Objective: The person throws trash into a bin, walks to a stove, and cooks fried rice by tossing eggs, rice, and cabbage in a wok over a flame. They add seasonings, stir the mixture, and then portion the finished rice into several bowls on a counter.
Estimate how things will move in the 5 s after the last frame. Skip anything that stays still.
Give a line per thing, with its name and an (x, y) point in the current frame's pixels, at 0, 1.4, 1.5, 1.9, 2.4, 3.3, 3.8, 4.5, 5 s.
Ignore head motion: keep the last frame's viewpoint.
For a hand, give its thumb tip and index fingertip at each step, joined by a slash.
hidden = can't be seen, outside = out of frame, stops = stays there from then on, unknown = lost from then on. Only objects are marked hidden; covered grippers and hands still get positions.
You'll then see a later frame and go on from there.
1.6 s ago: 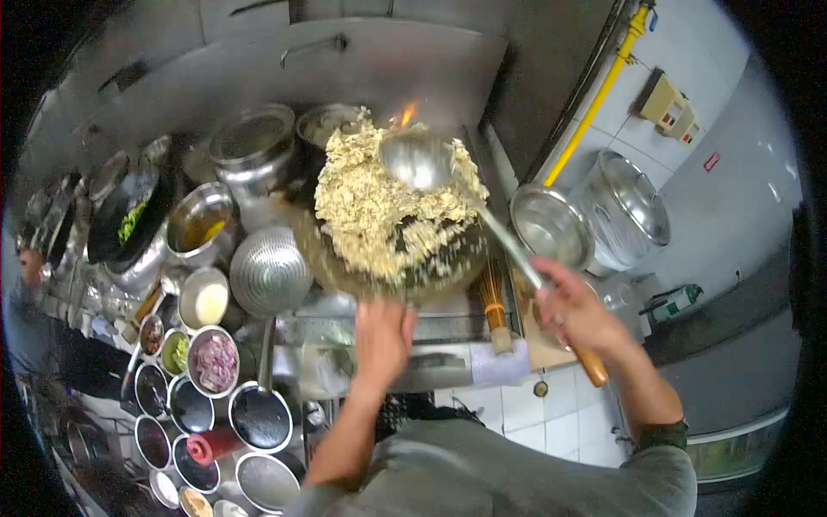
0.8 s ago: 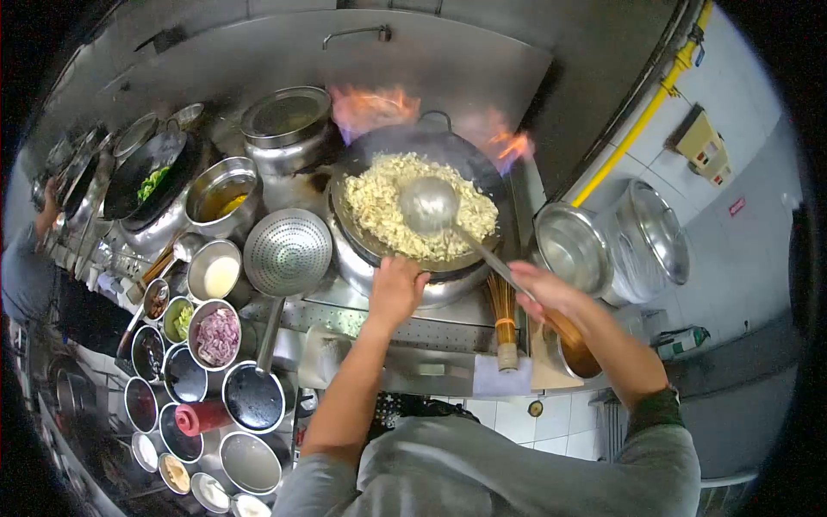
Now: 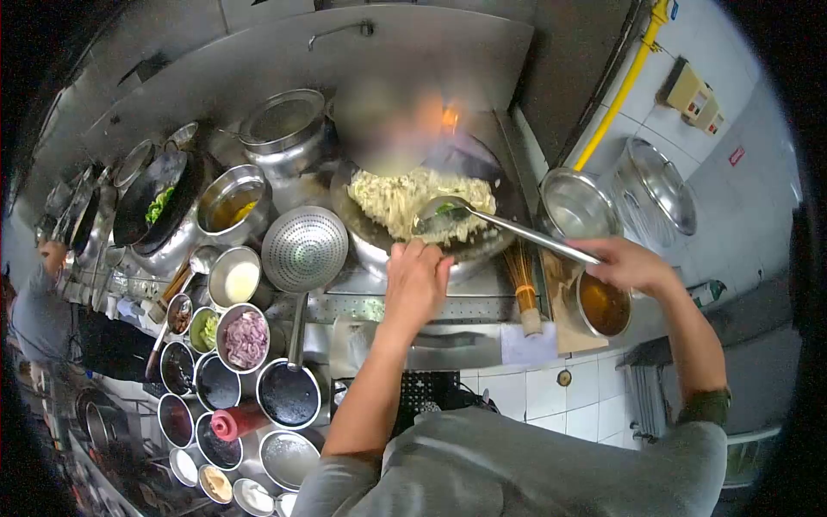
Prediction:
large black wok with fried rice: (426, 196) (426, 188) (426, 188) (426, 188) (433, 190) (428, 180) (433, 181) (438, 220) (437, 205)
steel ladle with wooden handle: (514, 229) (498, 154) (463, 145) (457, 151) (516, 212) (549, 173) (528, 238) (528, 215) (540, 206)
left hand: (447, 268)/(438, 268) (451, 380)/(441, 373) (459, 394)/(449, 393) (446, 275)/(427, 249) (461, 286)/(455, 286) (453, 252)/(445, 251) (458, 265)/(444, 247) (458, 315)/(451, 314) (451, 289)/(445, 283)
right hand: (585, 268)/(564, 238) (545, 173)/(529, 157) (525, 167)/(509, 151) (517, 175)/(503, 157) (581, 233)/(565, 215) (594, 217)/(574, 208) (560, 244)/(547, 242) (588, 265)/(576, 235) (583, 253)/(572, 229)

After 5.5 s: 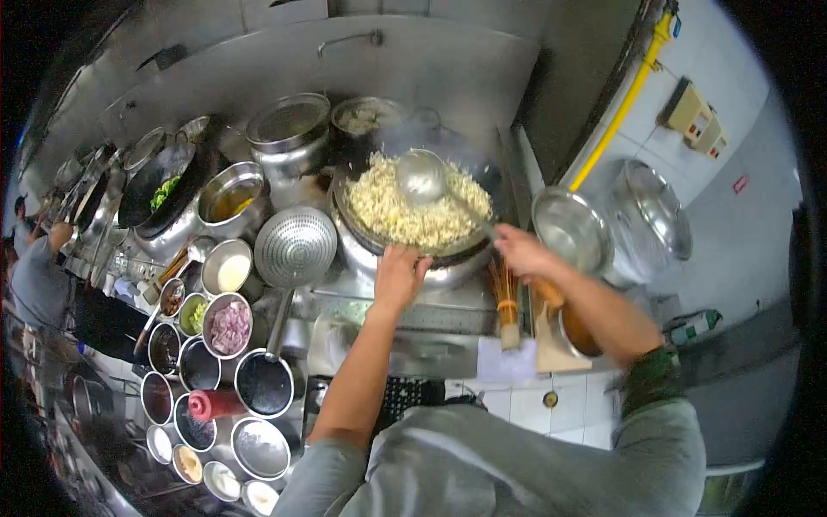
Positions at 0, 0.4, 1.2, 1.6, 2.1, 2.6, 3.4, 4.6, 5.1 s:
large black wok with fried rice: (417, 191) (412, 206) (401, 195) (428, 177) (431, 186) (413, 192) (431, 172) (420, 200) (412, 190)
steel ladle with wooden handle: (476, 217) (484, 245) (503, 203) (478, 216) (509, 213) (498, 213) (487, 121) (494, 142) (451, 281)
grey cloth: (336, 346) (336, 346) (336, 346) (336, 346) (336, 346) (336, 346) (336, 332) (402, 329) (401, 298)
left hand: (429, 261)/(421, 258) (428, 285)/(421, 284) (409, 267)/(402, 263) (422, 261)/(416, 253) (436, 272)/(426, 267) (416, 288)/(409, 286) (334, 327)/(335, 326) (396, 296)/(407, 295) (395, 281)/(401, 280)
right hand: (506, 248)/(501, 235) (553, 287)/(535, 259) (550, 272)/(540, 246) (496, 239)/(492, 231) (568, 247)/(551, 221) (550, 281)/(542, 246) (501, 56)/(500, 83) (514, 50)/(516, 73) (477, 305)/(478, 283)

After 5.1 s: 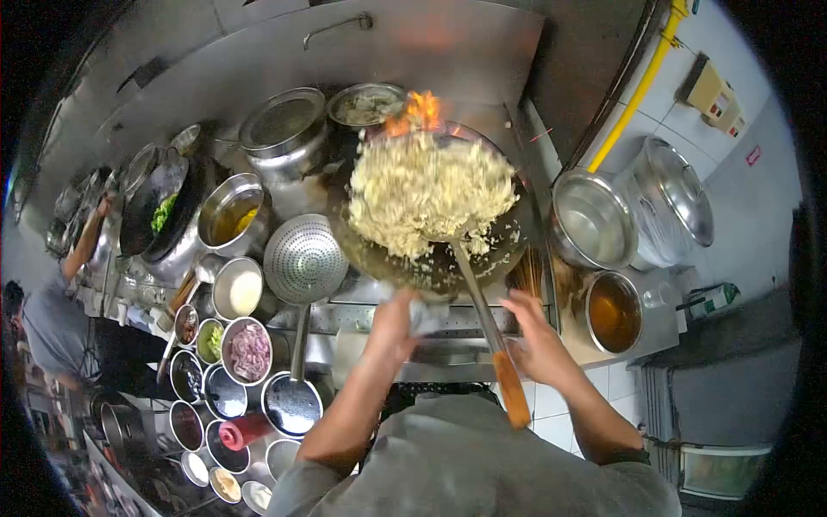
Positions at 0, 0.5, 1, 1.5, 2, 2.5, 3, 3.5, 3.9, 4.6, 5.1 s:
large black wok with fried rice: (429, 211) (430, 181) (436, 183) (444, 226) (434, 223) (422, 187) (430, 239) (424, 268) (452, 255) (522, 271) (780, 359)
steel ladle with wooden handle: (478, 302) (503, 218) (503, 223) (508, 239) (518, 246) (475, 245) (521, 278) (550, 248) (526, 302) (566, 245) (506, 183)
grey cloth: (424, 315) (421, 279) (419, 274) (429, 351) (424, 352) (415, 272) (432, 309) (418, 378) (437, 375) (482, 389) (624, 354)
left hand: (416, 298)/(422, 294) (411, 250)/(424, 254) (418, 260)/(424, 259) (429, 326)/(435, 316) (423, 327)/(426, 320) (412, 255)/(420, 257) (430, 294)/(438, 290) (423, 363)/(428, 349) (442, 361)/(443, 346) (469, 374)/(461, 358) (610, 350)/(578, 350)
right hand: (506, 328)/(507, 303) (506, 232)/(513, 243) (543, 290)/(541, 256) (556, 298)/(550, 265) (561, 310)/(558, 276) (500, 269)/(493, 263) (574, 324)/(561, 292) (576, 317)/(578, 294) (562, 334)/(544, 334) (605, 267)/(594, 271) (562, 121)/(553, 142)

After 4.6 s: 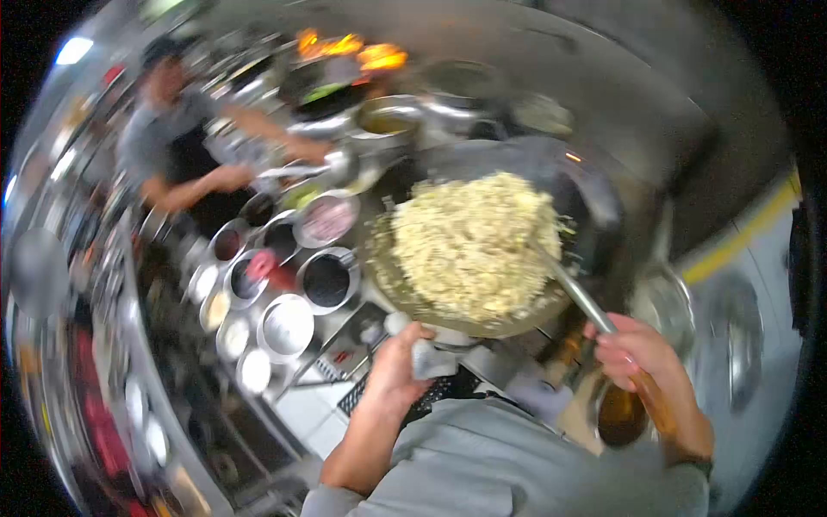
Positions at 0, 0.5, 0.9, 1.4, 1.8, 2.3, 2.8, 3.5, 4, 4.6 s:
large black wok with fried rice: (476, 239) (361, 310) (354, 510) (327, 507) (325, 496) (313, 500) (340, 509) (376, 457) (370, 460) (357, 459)
steel ladle with wooden handle: (579, 295) (503, 170) (387, 390) (155, 394) (160, 365) (127, 337) (283, 405) (341, 384) (330, 389) (190, 414)
grey cloth: (426, 352) (524, 398) (485, 485) (467, 458) (453, 438) (460, 455) (433, 401) (458, 401) (455, 409) (458, 408)
left hand: (427, 332)/(437, 322) (521, 384)/(500, 363) (470, 486)/(456, 476) (459, 477)/(442, 467) (452, 451)/(438, 451) (442, 480)/(427, 476) (426, 407)/(428, 443) (449, 413)/(436, 417) (448, 423)/(434, 420) (453, 422)/(442, 418)
right hand: (600, 341)/(590, 338) (607, 161)/(590, 176) (422, 339)/(426, 356) (163, 352)/(166, 368) (179, 363)/(178, 357) (161, 332)/(156, 334) (299, 354)/(295, 366) (351, 355)/(349, 357) (337, 365)/(338, 362) (201, 413)/(202, 408)

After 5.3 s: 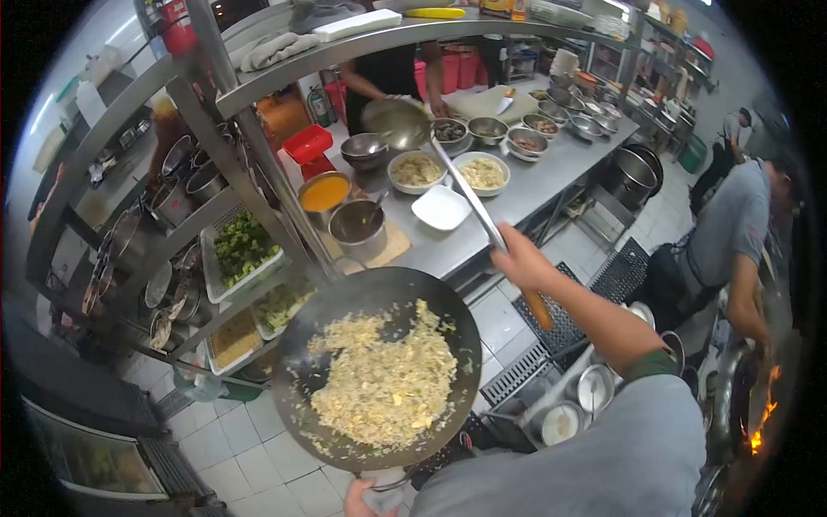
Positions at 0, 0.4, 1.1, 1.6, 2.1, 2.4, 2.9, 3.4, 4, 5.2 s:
large black wok with fried rice: (377, 368) (265, 374) (241, 380) (322, 338) (342, 314) (346, 308) (349, 305) (279, 309) (278, 324) (392, 255)
steel ladle with wooden handle: (469, 196) (390, 310) (299, 407) (390, 341) (426, 280) (443, 209) (450, 194) (389, 259) (343, 343) (481, 161)
grey cloth: (389, 490) (329, 466) (285, 462) (345, 424) (371, 408) (370, 410) (354, 416) (328, 415) (311, 413) (391, 342)
left hand: (390, 500)/(383, 478) (311, 457)/(316, 446) (286, 461)/(280, 444) (336, 409)/(348, 399) (359, 394)/(367, 387) (362, 398)/(371, 391) (340, 403)/(351, 395) (303, 385)/(311, 379) (307, 409)/(299, 392) (380, 325)/(391, 324)
right hand: (495, 257)/(498, 242) (456, 381)/(445, 361) (335, 428)/(339, 427) (411, 365)/(414, 362) (449, 297)/(448, 297) (453, 234)/(456, 236) (466, 241)/(471, 230) (439, 303)/(431, 288) (380, 361)/(383, 359) (487, 176)/(492, 176)

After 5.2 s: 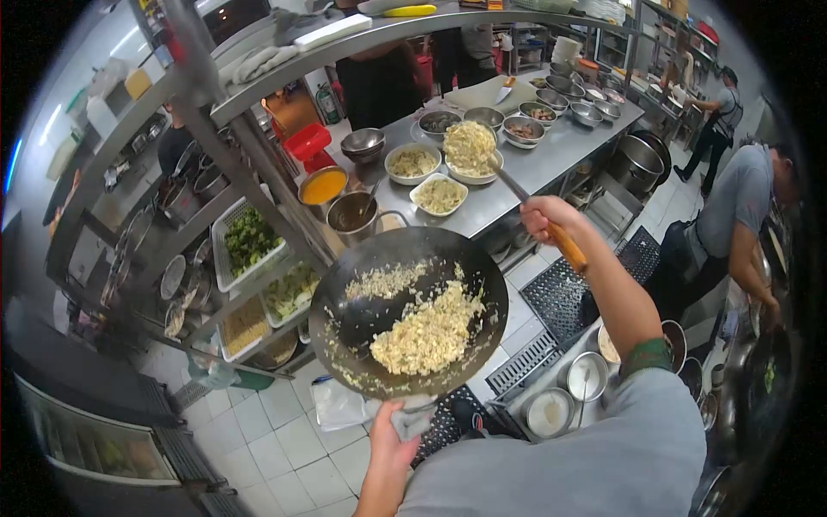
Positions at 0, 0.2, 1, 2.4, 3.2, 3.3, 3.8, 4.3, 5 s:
large black wok with fried rice: (408, 313) (411, 308) (413, 301) (354, 314) (407, 254) (408, 253) (412, 255) (395, 247) (306, 292)
steel ladle with wooden handle: (517, 190) (515, 177) (520, 160) (425, 323) (471, 149) (465, 143) (456, 143) (472, 232) (394, 270)
grey cloth: (411, 416) (409, 418) (411, 418) (366, 404) (408, 346) (412, 345) (409, 351) (406, 337) (365, 385)
left hand: (399, 401)/(410, 393) (398, 403)/(409, 394) (419, 420)/(404, 397) (355, 389)/(364, 380) (401, 332)/(411, 329) (400, 332)/(410, 329) (409, 345)/(405, 339) (384, 318)/(392, 314) (358, 375)/(332, 370)
right hand: (523, 210)/(530, 211) (520, 197)/(522, 201) (536, 206)/(537, 196) (458, 360)/(459, 356) (475, 161)/(485, 158) (471, 159)/(475, 160) (471, 160)/(473, 156) (516, 248)/(510, 238) (435, 297)/(434, 290)

